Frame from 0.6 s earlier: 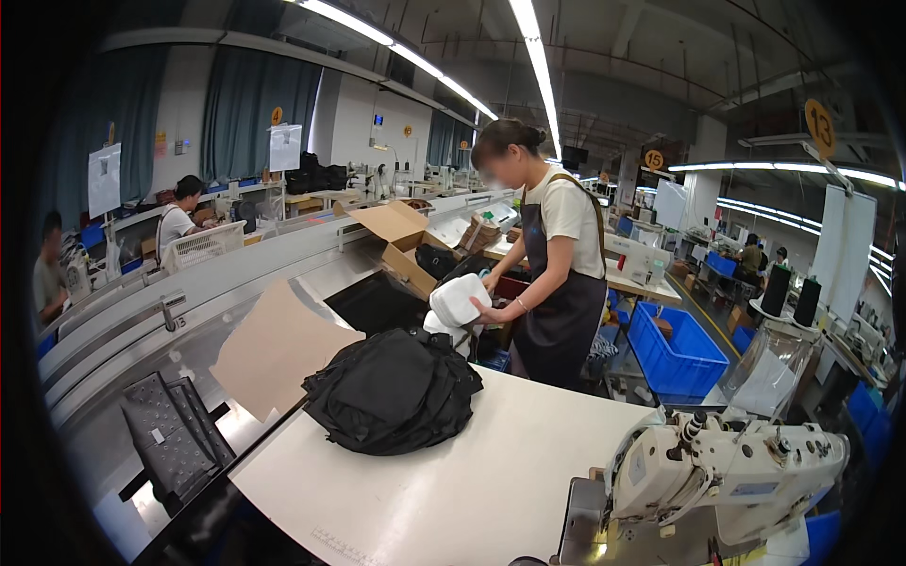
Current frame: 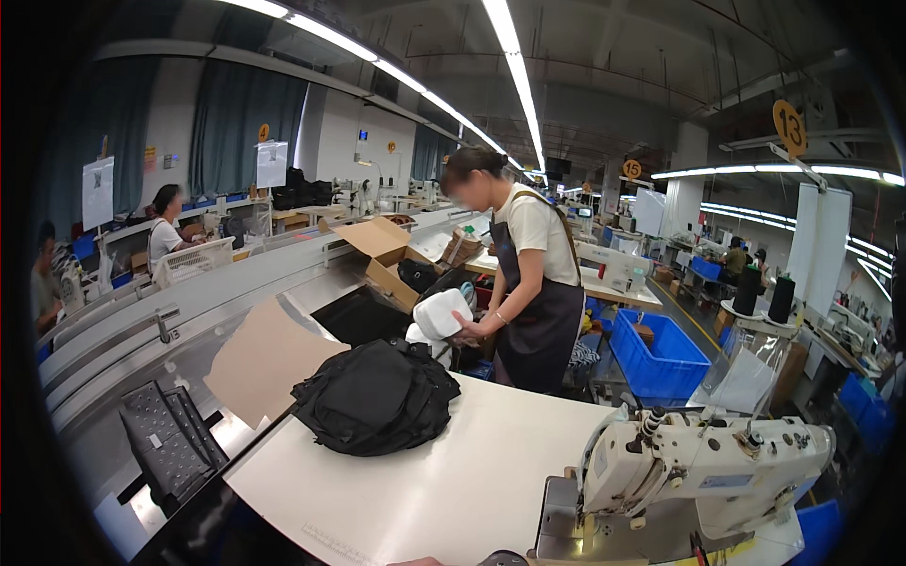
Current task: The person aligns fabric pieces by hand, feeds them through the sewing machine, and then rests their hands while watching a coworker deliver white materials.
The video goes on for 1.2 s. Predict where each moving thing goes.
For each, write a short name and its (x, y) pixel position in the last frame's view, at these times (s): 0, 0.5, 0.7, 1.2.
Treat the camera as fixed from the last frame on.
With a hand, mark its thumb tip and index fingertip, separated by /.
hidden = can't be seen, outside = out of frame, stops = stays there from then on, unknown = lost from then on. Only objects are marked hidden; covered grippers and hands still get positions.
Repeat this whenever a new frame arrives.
dark gray patterned fabric piece: (504, 559) (502, 561) (495, 559) outside
left hand: outside outside/(451, 555) outside/(419, 543) outside

